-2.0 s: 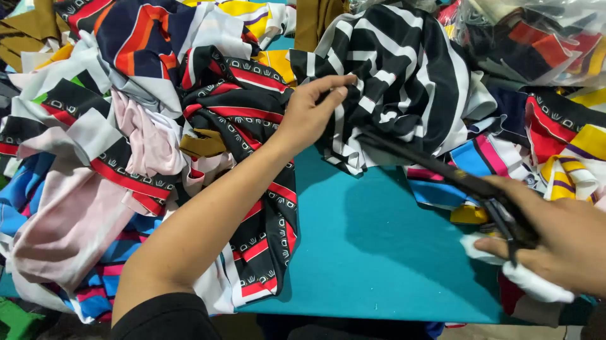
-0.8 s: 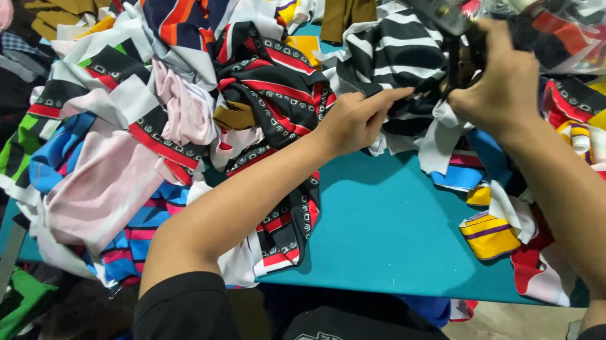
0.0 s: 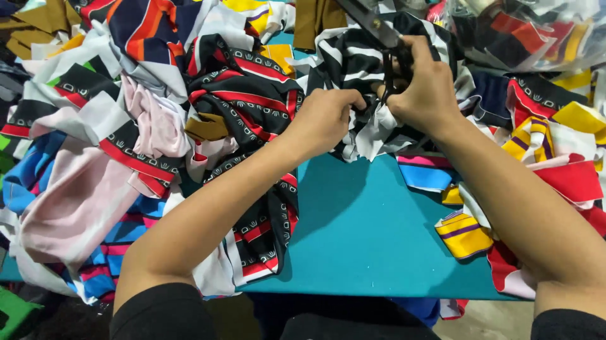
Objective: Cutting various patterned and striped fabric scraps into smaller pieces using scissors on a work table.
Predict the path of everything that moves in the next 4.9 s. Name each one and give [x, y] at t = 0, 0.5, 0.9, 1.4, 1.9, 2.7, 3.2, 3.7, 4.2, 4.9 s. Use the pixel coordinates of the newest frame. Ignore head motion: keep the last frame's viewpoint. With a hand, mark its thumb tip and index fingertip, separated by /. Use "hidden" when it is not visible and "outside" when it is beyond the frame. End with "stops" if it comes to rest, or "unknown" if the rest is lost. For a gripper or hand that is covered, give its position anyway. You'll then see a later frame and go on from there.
large black scissors with white-wrapped handle: [386, 38] [404, 32] [417, 28] [400, 30] [413, 33] [429, 23] [374, 53] [382, 43] [390, 34] [377, 69]
black and white striped fabric: [369, 76] [371, 88] [358, 77] [355, 77] [359, 76] [363, 65] [360, 73] [364, 72] [363, 68] [370, 69]
left hand: [341, 107]/[364, 107] [339, 70]/[326, 57] [296, 21]/[306, 12] [312, 44]/[276, 67] [301, 12]/[298, 11] [316, 56]/[300, 43] [321, 57]/[282, 88] [312, 61]/[313, 69] [337, 111]/[335, 61] [329, 99]/[336, 69]
right hand: [379, 89]/[395, 46] [378, 82]/[406, 47] [385, 73]/[417, 35] [380, 82]/[412, 41] [391, 88]/[415, 42] [386, 68]/[428, 30] [359, 103]/[381, 59] [364, 96]/[389, 53] [369, 86]/[392, 46] [387, 136]/[374, 97]

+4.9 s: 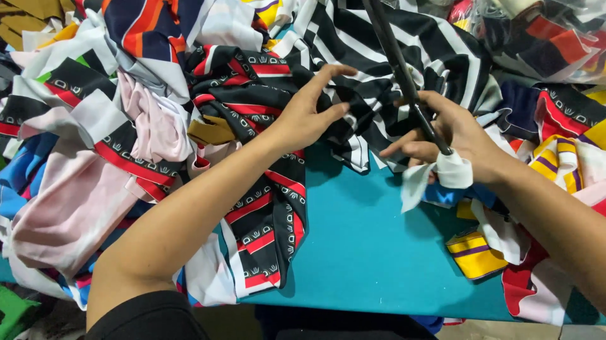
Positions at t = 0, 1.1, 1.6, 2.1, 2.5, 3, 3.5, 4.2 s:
large black scissors with white-wrapped handle: [401, 77] [408, 97] [397, 108] [428, 113] [422, 135] [411, 139] [390, 144] [389, 142]
black and white striped fabric: [393, 76] [397, 78] [392, 87] [403, 88] [406, 82] [401, 80] [408, 77] [409, 76]
left hand: [346, 106]/[355, 74] [334, 90]/[314, 40] [330, 93]/[325, 47] [314, 59]/[337, 49] [329, 67]/[331, 33] [336, 81]/[323, 23] [356, 100]/[333, 26] [351, 89]/[336, 33]
right hand: [409, 153]/[395, 106] [427, 156]/[399, 129] [422, 168]/[389, 123] [506, 160]/[422, 145] [498, 176]/[422, 161] [484, 179]/[411, 166] [441, 194]/[382, 165] [435, 197]/[383, 165]

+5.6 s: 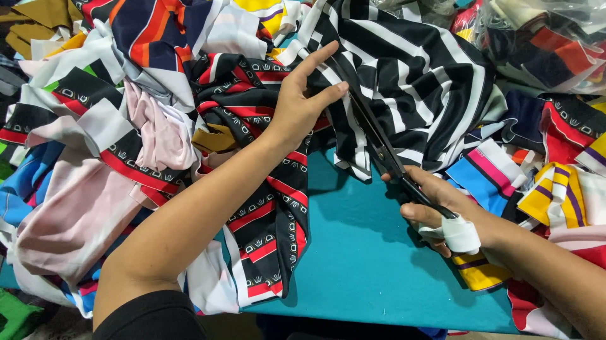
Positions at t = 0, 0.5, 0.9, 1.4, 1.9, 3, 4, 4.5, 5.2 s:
left hand: [343, 86]/[334, 44] [341, 91]/[335, 42] [353, 107]/[339, 42] [353, 109]/[339, 44] [336, 80]/[333, 45] [348, 98]/[337, 42] [354, 107]/[340, 42] [341, 86]/[335, 40] [353, 105]/[338, 41]

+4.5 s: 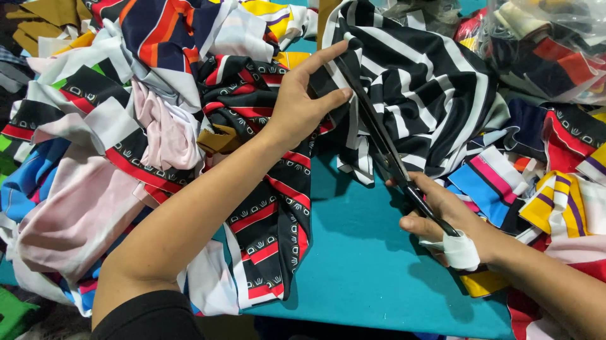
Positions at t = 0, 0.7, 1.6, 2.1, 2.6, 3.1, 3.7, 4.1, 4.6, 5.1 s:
left hand: [348, 90]/[344, 45] [359, 109]/[347, 46] [358, 110]/[348, 47] [356, 100]/[349, 47] [357, 108]/[348, 46] [366, 120]/[352, 47] [361, 110]/[347, 46] [349, 88]/[345, 37] [360, 114]/[349, 38] [362, 123]/[351, 43]
right hand: [403, 221]/[385, 186] [401, 222]/[385, 187] [410, 226]/[384, 188] [403, 222]/[386, 187] [409, 224]/[384, 185] [408, 226]/[387, 188] [403, 222]/[387, 187] [405, 223]/[387, 187] [414, 227]/[388, 187] [418, 234]/[387, 185]

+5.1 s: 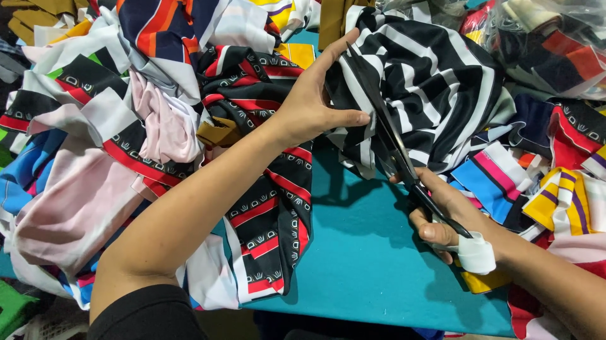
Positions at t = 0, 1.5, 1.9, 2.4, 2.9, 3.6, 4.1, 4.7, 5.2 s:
left hand: [365, 117]/[355, 35] [353, 85]/[351, 34] [363, 96]/[349, 33] [363, 95]/[347, 33] [356, 84]/[349, 37] [362, 98]/[344, 28] [338, 67]/[340, 64] [349, 80]/[354, 75] [351, 82]/[360, 65]
right hand: [421, 232]/[389, 182] [412, 224]/[387, 181] [419, 229]/[389, 181] [407, 224]/[390, 182] [409, 226]/[388, 179] [402, 224]/[388, 185] [412, 231]/[386, 180] [413, 241]/[387, 183] [408, 241]/[387, 189]

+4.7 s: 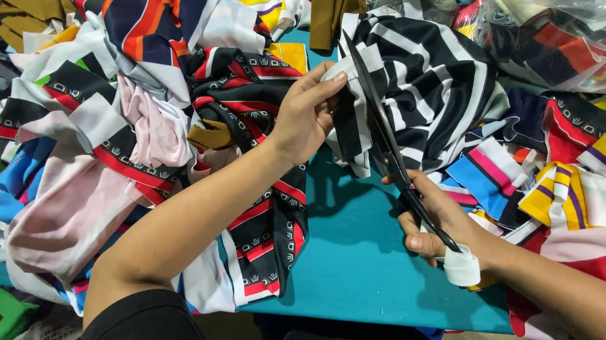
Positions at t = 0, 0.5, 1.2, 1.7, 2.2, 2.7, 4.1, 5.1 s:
large black scissors with white-wrapped handle: [391, 159] [392, 160] [393, 160] [392, 158] [395, 151] [418, 124] [417, 137] [417, 137]
narrow black fabric strip with white edge: [350, 123] [352, 123] [354, 124] [354, 127] [361, 133] [386, 158] [387, 165] [457, 138]
left hand: [339, 80]/[345, 74] [341, 81]/[352, 63] [347, 89]/[357, 81] [355, 88]/[361, 83] [377, 103]/[377, 107] [380, 164]/[376, 152] [373, 178]/[376, 161] [417, 66]/[407, 64]
right hand: [407, 242]/[381, 182] [402, 241]/[382, 188] [400, 242]/[382, 188] [392, 243]/[380, 186] [391, 232]/[386, 175] [439, 183]/[445, 119] [503, 179]/[490, 155] [520, 190]/[455, 192]

